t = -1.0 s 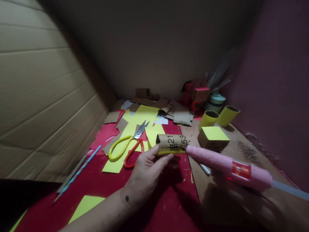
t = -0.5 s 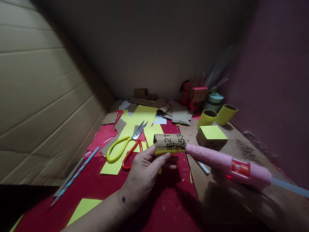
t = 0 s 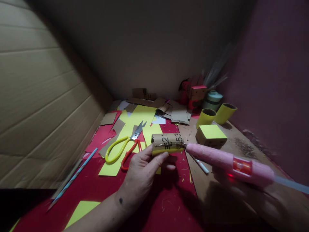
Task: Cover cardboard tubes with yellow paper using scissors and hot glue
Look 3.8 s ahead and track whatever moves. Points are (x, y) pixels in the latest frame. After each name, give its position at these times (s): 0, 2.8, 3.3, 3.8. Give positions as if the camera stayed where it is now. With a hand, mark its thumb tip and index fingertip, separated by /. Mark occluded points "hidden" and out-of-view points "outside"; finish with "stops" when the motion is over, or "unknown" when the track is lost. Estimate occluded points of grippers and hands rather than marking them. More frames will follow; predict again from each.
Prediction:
pink hot glue gun: (236, 166) hidden hidden (255, 156)
left hand: (170, 153)/(173, 146) (167, 150)/(171, 145) (163, 146)/(167, 143) (167, 150)/(170, 144)

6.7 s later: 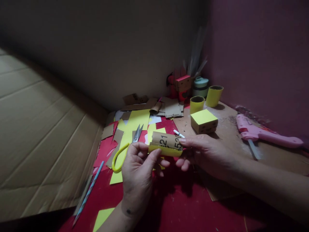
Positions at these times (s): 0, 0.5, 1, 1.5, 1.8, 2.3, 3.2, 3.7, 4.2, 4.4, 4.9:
left hand: (161, 148)/(148, 149) (161, 147)/(149, 139) (164, 149)/(156, 143) (169, 151)/(168, 146) (167, 150)/(167, 146) (170, 153)/(168, 147) (168, 149)/(168, 144) (162, 145)/(167, 144) (166, 147)/(168, 142) (167, 148)/(169, 144) (170, 151)/(171, 145)
right hand: (178, 141)/(172, 147) (176, 148)/(170, 148) (175, 151)/(175, 152) (174, 155)/(173, 153) (174, 157)/(170, 150) (176, 152)/(174, 149) (176, 150)/(171, 150) (177, 144)/(170, 140) (178, 145)/(170, 139) (178, 144)/(172, 141) (177, 152)/(169, 143)

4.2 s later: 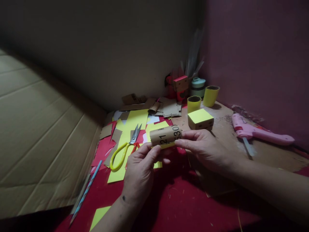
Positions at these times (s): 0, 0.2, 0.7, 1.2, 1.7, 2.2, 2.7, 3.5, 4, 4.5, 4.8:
printed cardboard tube with yellow paper wrap: (165, 137) (166, 137) (167, 140) (169, 140) (169, 140) (168, 144) (168, 144) (167, 150) (168, 151) (170, 158) (171, 160)
left hand: (163, 145)/(165, 141) (163, 146)/(166, 143) (167, 149)/(168, 144) (166, 150)/(168, 147) (165, 147)/(167, 145) (170, 151)/(172, 140) (156, 148)/(156, 146) (163, 150)/(161, 148) (165, 151)/(160, 148) (166, 157)/(166, 151) (168, 160)/(168, 152)
right hand: (174, 142)/(166, 137) (175, 142)/(168, 139) (173, 149)/(165, 141) (175, 147)/(167, 139) (173, 150)/(165, 136) (173, 151)/(166, 141) (174, 148)/(165, 138) (174, 153)/(165, 146) (175, 156)/(166, 148) (175, 161)/(169, 156) (175, 161)/(171, 159)

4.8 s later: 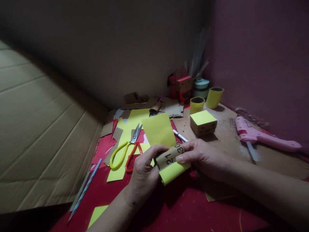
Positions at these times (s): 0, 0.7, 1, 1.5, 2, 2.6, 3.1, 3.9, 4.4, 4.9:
printed cardboard tube with yellow paper wrap: (172, 161) (163, 158) (166, 161) (168, 161) (169, 161) (176, 168) (179, 165) stops
left hand: (168, 161)/(169, 153) (170, 160)/(161, 142) (173, 164)/(165, 144) (176, 162)/(159, 134) (170, 155)/(147, 131) (177, 162)/(167, 145) (171, 160)/(168, 146) (161, 162)/(167, 163) (159, 164)/(166, 161) (160, 164)/(166, 161)
right hand: (176, 162)/(172, 161) (178, 145)/(179, 148) (173, 152)/(178, 148) (178, 152)/(181, 149) (176, 155)/(170, 154) (176, 158)/(167, 154) (175, 156)/(169, 151) (177, 157)/(169, 152) (177, 156)/(170, 154) (177, 155)/(170, 151)

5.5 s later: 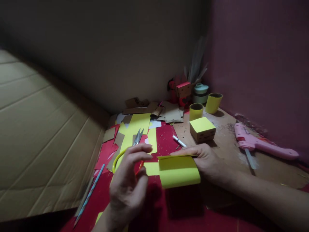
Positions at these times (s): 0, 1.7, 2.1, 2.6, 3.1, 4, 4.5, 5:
printed cardboard tube with yellow paper wrap: (179, 171) (184, 180) (185, 184) (184, 185) (185, 185) (187, 187) (187, 189) (188, 193)
scissors with yellow and red handles: (133, 148) hidden (134, 194) (136, 192) (135, 193) (137, 198) (137, 201) (139, 200)
right hand: (176, 164)/(169, 155) (179, 174)/(169, 166) (177, 174)/(167, 165) (178, 177)/(167, 167) (180, 180)/(168, 169) (182, 183)/(172, 175) (182, 185)/(168, 172) (182, 186)/(169, 176)

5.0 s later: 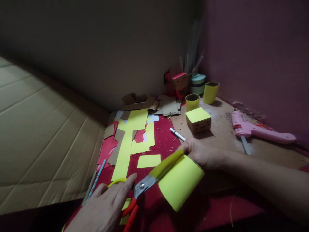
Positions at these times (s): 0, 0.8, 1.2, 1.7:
printed cardboard tube with yellow paper wrap: (181, 180) (181, 182) (181, 185) (181, 187)
left hand: (115, 209)/(134, 179) (117, 208)/(136, 180) (120, 204)/(138, 176) (123, 205)/(140, 177)
right hand: (174, 174)/(163, 166) (176, 176)/(166, 170) (176, 177)/(167, 172) (175, 179)/(168, 175)

